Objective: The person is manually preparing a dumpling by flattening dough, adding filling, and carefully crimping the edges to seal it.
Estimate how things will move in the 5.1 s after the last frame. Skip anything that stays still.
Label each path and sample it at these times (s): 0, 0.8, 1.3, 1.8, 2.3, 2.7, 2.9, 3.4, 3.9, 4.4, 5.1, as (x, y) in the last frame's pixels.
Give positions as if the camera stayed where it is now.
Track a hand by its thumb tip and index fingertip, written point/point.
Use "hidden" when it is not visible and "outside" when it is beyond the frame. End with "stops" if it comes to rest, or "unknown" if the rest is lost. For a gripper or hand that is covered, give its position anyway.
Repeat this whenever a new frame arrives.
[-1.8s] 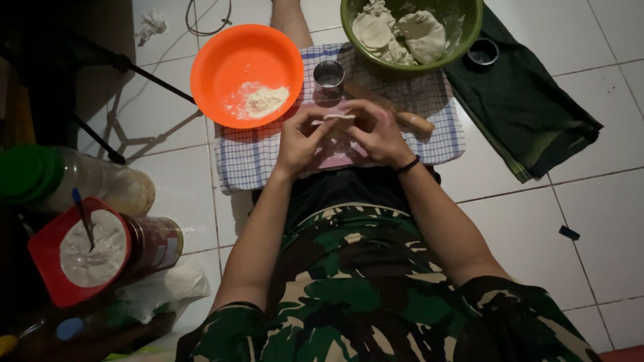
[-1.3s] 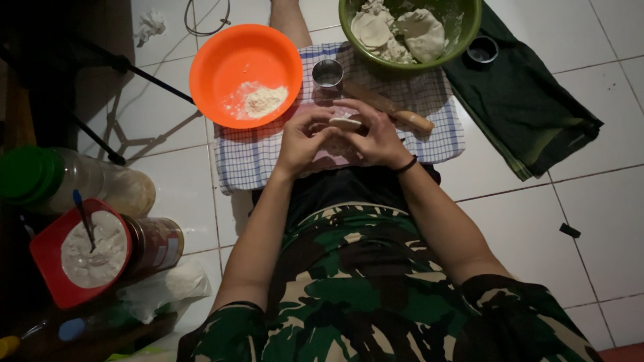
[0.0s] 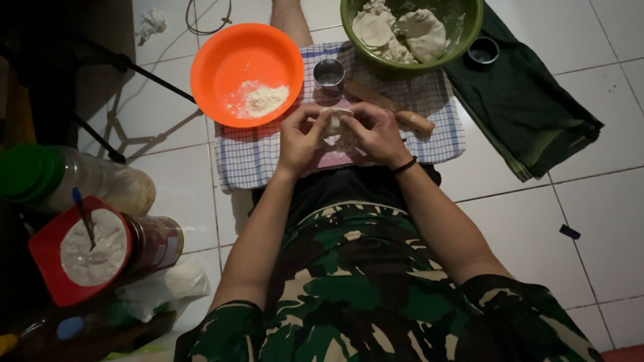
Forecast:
left hand: (326, 106)/(326, 107) (326, 110)/(325, 115) (331, 116)/(329, 111) (336, 119)/(335, 106) (334, 118)/(333, 115) (333, 114)/(329, 116) (333, 119)/(330, 120) (335, 117)/(336, 116) (336, 120)/(336, 111) (322, 108)/(322, 111) (327, 112)/(324, 106)
right hand: (340, 119)/(341, 116) (338, 131)/(340, 123) (341, 124)/(339, 119) (348, 118)/(347, 118) (342, 124)/(344, 117) (338, 122)/(335, 111) (340, 121)/(342, 119) (337, 127)/(338, 102) (350, 118)/(358, 84) (332, 135)/(333, 110) (340, 124)/(341, 116)

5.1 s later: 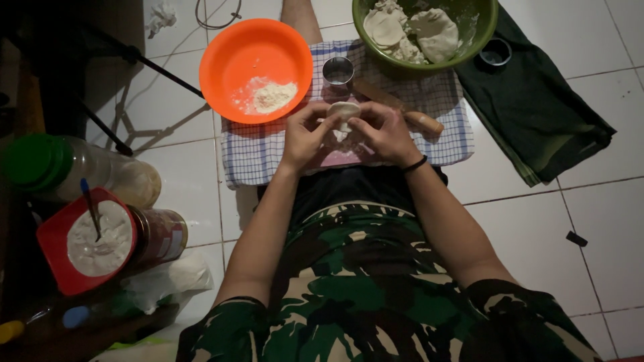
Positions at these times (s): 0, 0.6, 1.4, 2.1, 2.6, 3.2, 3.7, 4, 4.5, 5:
small flat piece of white dough: (344, 113) (344, 123) (348, 118) (348, 115) (349, 122) (345, 122) (346, 111) (346, 112) (346, 130) (343, 136)
left hand: (336, 111)/(333, 105) (351, 125)/(341, 113) (337, 112)/(335, 107) (336, 113)/(335, 107) (336, 112)/(340, 111) (341, 116)/(340, 117) (330, 104)/(333, 101) (333, 104)/(338, 105) (312, 96)/(323, 116) (341, 119)/(341, 102)
right hand: (349, 123)/(350, 115) (349, 132)/(347, 115) (356, 116)/(355, 113) (350, 124)/(355, 107) (356, 118)/(356, 116) (353, 120)/(351, 114) (352, 111)/(350, 101) (353, 109)/(353, 103) (354, 140)/(352, 128) (350, 135)/(353, 121)

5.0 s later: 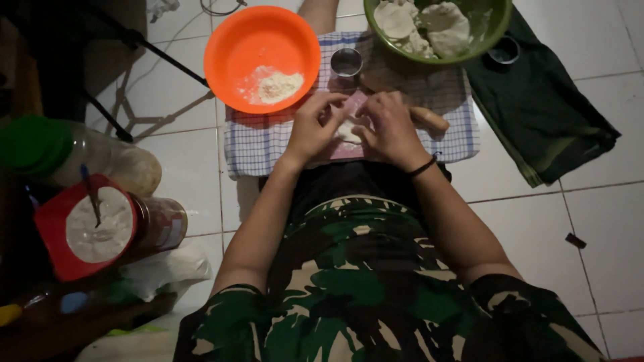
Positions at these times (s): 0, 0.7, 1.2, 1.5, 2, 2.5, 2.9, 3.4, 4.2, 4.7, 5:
small flat piece of white dough: (348, 131) (332, 124) (333, 122) (337, 122) (336, 121) (327, 107) (349, 110) (354, 109) (344, 107) stops
left hand: (347, 114)/(348, 97) (329, 121)/(330, 112) (333, 118)/(336, 105) (331, 119)/(333, 112) (337, 111)/(340, 98) (322, 98)/(324, 84) (344, 104)/(345, 81) (344, 111)/(347, 81) (331, 116)/(332, 107) (330, 116)/(332, 106) (333, 120)/(335, 112)
right hand: (355, 131)/(359, 117) (288, 83)/(286, 76) (288, 74)/(285, 74) (291, 77)/(285, 74) (337, 83)/(333, 80) (361, 114)/(358, 110) (373, 107)/(365, 101) (369, 111)/(362, 105) (356, 127)/(345, 106) (358, 119)/(352, 100) (352, 130)/(347, 101)

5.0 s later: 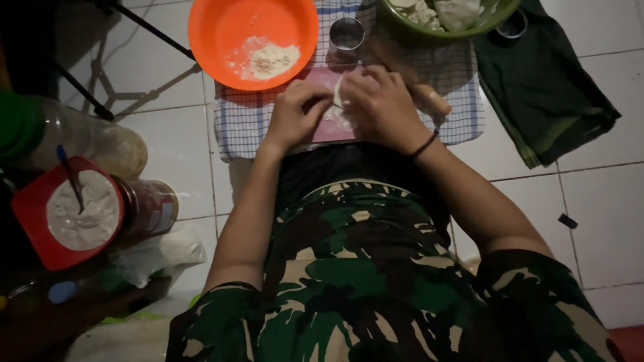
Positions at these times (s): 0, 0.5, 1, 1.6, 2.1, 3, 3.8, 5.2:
small flat piece of white dough: (343, 93) (346, 103) (345, 96) (350, 102) (350, 99) (354, 102) stops
wooden rolling pin: (421, 92) (421, 92) (421, 92) (421, 92) (421, 92) (405, 74) (354, 107) (355, 87)
left hand: (327, 104)/(329, 95) (326, 99)/(327, 89) (333, 99)/(334, 91) (341, 109)/(340, 99) (344, 113)/(342, 105) (338, 112)/(337, 104) (343, 113)/(343, 109) (333, 89)/(338, 84)
right hand: (347, 115)/(341, 84) (356, 99)/(356, 93) (355, 120)/(348, 109) (355, 120)/(352, 112) (343, 149)/(347, 105) (411, 83)/(423, 73) (363, 111)/(353, 105) (361, 87)/(357, 76)

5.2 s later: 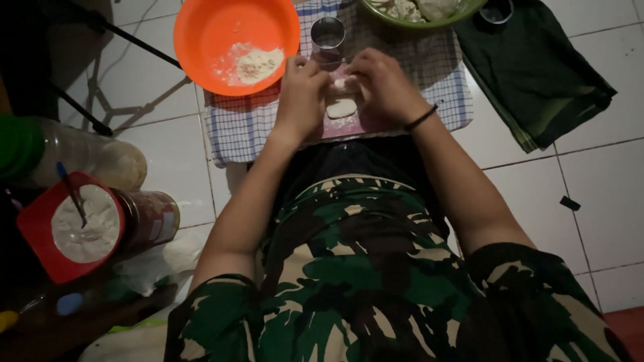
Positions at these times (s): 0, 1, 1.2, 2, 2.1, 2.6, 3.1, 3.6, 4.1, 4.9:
small flat piece of white dough: (341, 105) (341, 105) (341, 105) (341, 105) (341, 105) (348, 108) (352, 97) (340, 96) stops
wooden rolling pin: (343, 85) (342, 108) (343, 107) (343, 98) (349, 82) (367, 68) (370, 65) (344, 101) (342, 91) (339, 77)
left hand: (326, 89)/(330, 83) (330, 112)/(330, 98) (337, 114)/(330, 113) (302, 77)/(305, 76) (297, 81)/(305, 75) (332, 101)/(337, 91) (341, 87)/(337, 75) (332, 109)/(335, 96) (333, 100)/(332, 92) (325, 73)/(325, 75)
right hand: (354, 85)/(349, 74) (358, 108)/(353, 96) (354, 103)/(359, 110) (367, 107)/(355, 93) (364, 105)/(361, 76) (386, 87)/(382, 63) (387, 84)/(386, 62) (357, 106)/(345, 100) (353, 99)/(349, 89) (352, 74)/(344, 69)

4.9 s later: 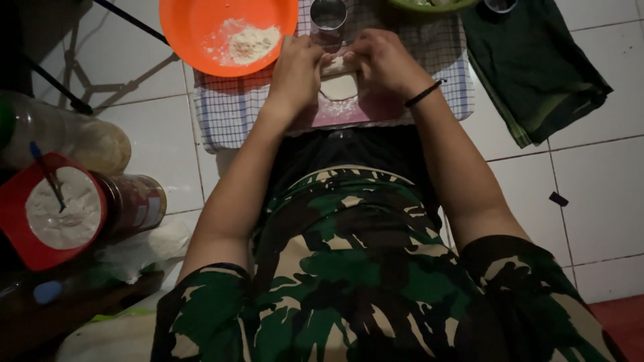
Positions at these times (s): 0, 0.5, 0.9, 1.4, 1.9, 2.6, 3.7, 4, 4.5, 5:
wooden rolling pin: (340, 63) (342, 74) (342, 87) (344, 93) (348, 100) (344, 87) (350, 108) (393, 61) (413, 47) (416, 50)
tall metal ring cutter: (328, 16) (328, 16) (328, 16) (328, 16) (328, 16) (328, 16) (328, 16) (328, 16) (332, 21) (342, 65)
left hand: (326, 58)/(325, 60) (329, 78)/(324, 76) (335, 95)/(331, 93) (333, 96)/(335, 84) (336, 101)/(330, 112) (325, 85)/(325, 83) (336, 108)/(330, 102) (300, 60)/(297, 58) (333, 46)/(324, 31) (327, 87)/(330, 74)
right hand: (354, 61)/(346, 55) (353, 80)/(354, 72) (358, 92)/(353, 85) (362, 92)/(358, 82) (362, 97)/(359, 103) (361, 79)/(358, 77) (369, 104)/(362, 92) (417, 89)/(415, 69) (396, 53)/(395, 41) (357, 88)/(356, 44)

